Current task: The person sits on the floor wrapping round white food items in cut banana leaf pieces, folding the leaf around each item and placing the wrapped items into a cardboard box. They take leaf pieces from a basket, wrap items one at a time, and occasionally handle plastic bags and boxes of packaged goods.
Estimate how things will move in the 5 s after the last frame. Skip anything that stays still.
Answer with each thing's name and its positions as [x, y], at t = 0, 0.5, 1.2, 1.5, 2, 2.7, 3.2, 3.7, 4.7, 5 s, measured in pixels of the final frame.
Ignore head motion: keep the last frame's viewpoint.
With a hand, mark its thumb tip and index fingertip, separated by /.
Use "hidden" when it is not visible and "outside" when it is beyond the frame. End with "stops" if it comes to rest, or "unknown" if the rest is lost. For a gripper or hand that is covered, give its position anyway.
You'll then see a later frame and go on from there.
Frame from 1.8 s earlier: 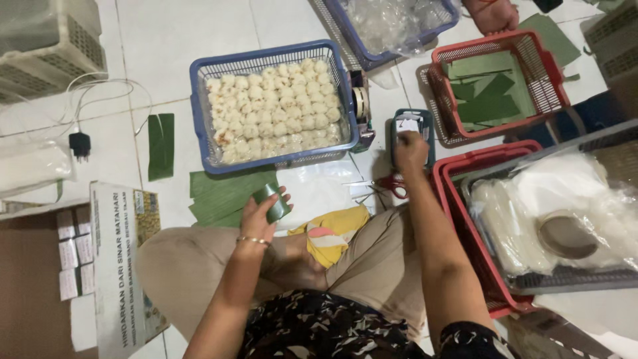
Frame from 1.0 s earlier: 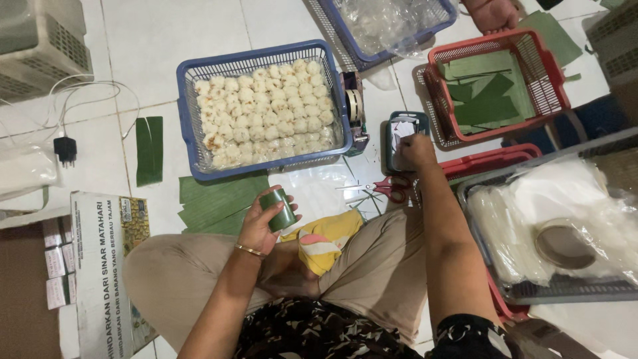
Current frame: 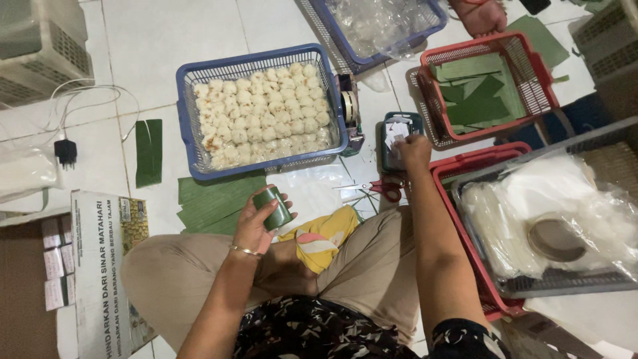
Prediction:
banana-leaf wrapped packet: [272, 207] [261, 207] [247, 204] [244, 215] [238, 207] [281, 197] [291, 184] [276, 184] [209, 216] [72, 259]
white printed paper label: [398, 143] [386, 149] [299, 236] [273, 203] [240, 209] hidden hidden hidden [210, 212] [66, 260]
left hand: [274, 204]/[272, 188] [264, 203]/[260, 187] [257, 201]/[245, 180] [255, 213]/[234, 182] [248, 201]/[225, 177] [270, 189]/[271, 185] [285, 186]/[279, 179] [276, 202]/[272, 199] [207, 234]/[186, 214] [91, 265]/[64, 269]
right hand: [395, 139]/[402, 138] [388, 138]/[388, 134] [305, 205]/[301, 202] [275, 190]/[276, 178] [250, 204]/[246, 185] [350, 134]/[353, 126] [359, 137]/[359, 134] [345, 145]/[344, 144] [229, 227]/[211, 186] [226, 204]/[212, 166]

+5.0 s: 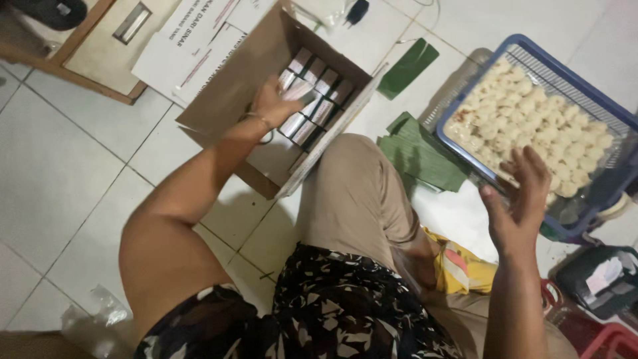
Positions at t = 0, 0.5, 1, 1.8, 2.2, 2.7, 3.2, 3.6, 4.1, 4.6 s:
clear plastic wrapping sheet: hidden hidden [463, 220] [474, 223] [476, 223] [446, 95] [471, 88] [468, 87] [460, 99] [494, 181]
round white food item: [461, 119] [461, 119] [461, 119] [461, 119] [461, 119] [461, 113] [461, 108] [458, 111] [448, 115] [494, 181]
left hand: [305, 110]/[288, 95] [298, 165]/[285, 162] [335, 84]/[325, 72] [472, 230]/[466, 226] [477, 216]/[466, 213] [440, 81]/[451, 74] [470, 110]/[476, 99] [468, 120]/[467, 111] [450, 129]/[454, 126] [494, 177]/[496, 170]
right hand: [479, 188]/[512, 154] [449, 201]/[464, 178] [522, 242]/[531, 236] [509, 232]/[511, 227] [508, 230]/[510, 225] [486, 226]/[484, 222] [481, 230]/[482, 224] [479, 229]/[480, 224] [478, 230]/[480, 224] [508, 208]/[542, 182]

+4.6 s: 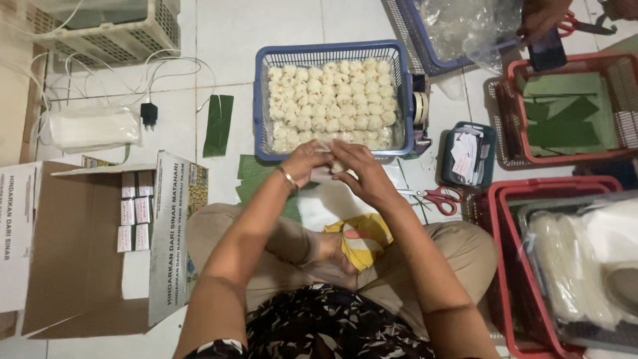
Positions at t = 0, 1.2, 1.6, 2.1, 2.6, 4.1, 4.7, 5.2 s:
clear plastic wrapping sheet: [325, 160] [324, 150] [328, 159] [327, 170] [330, 190] [311, 197] hidden hidden
round white food item: [325, 160] [317, 167] [320, 174] [332, 182] [334, 193] [314, 194] hidden hidden
cut banana leaf piece: hidden [266, 183] [266, 183] [266, 183] [266, 183] [296, 201] [331, 177] [331, 178]
left hand: [330, 153]/[330, 146] [321, 170]/[316, 151] [324, 176]/[325, 159] [331, 172]/[333, 161] [310, 169]/[304, 161] [285, 173]/[321, 173] [328, 185]/[317, 164] [323, 186]/[312, 152]
right hand: [336, 178]/[334, 145] [330, 173]/[329, 163] [320, 193]/[329, 162] [334, 186]/[340, 163] [339, 190]/[335, 180] [322, 196]/[324, 185] [333, 191]/[338, 175] [333, 189]/[336, 172]

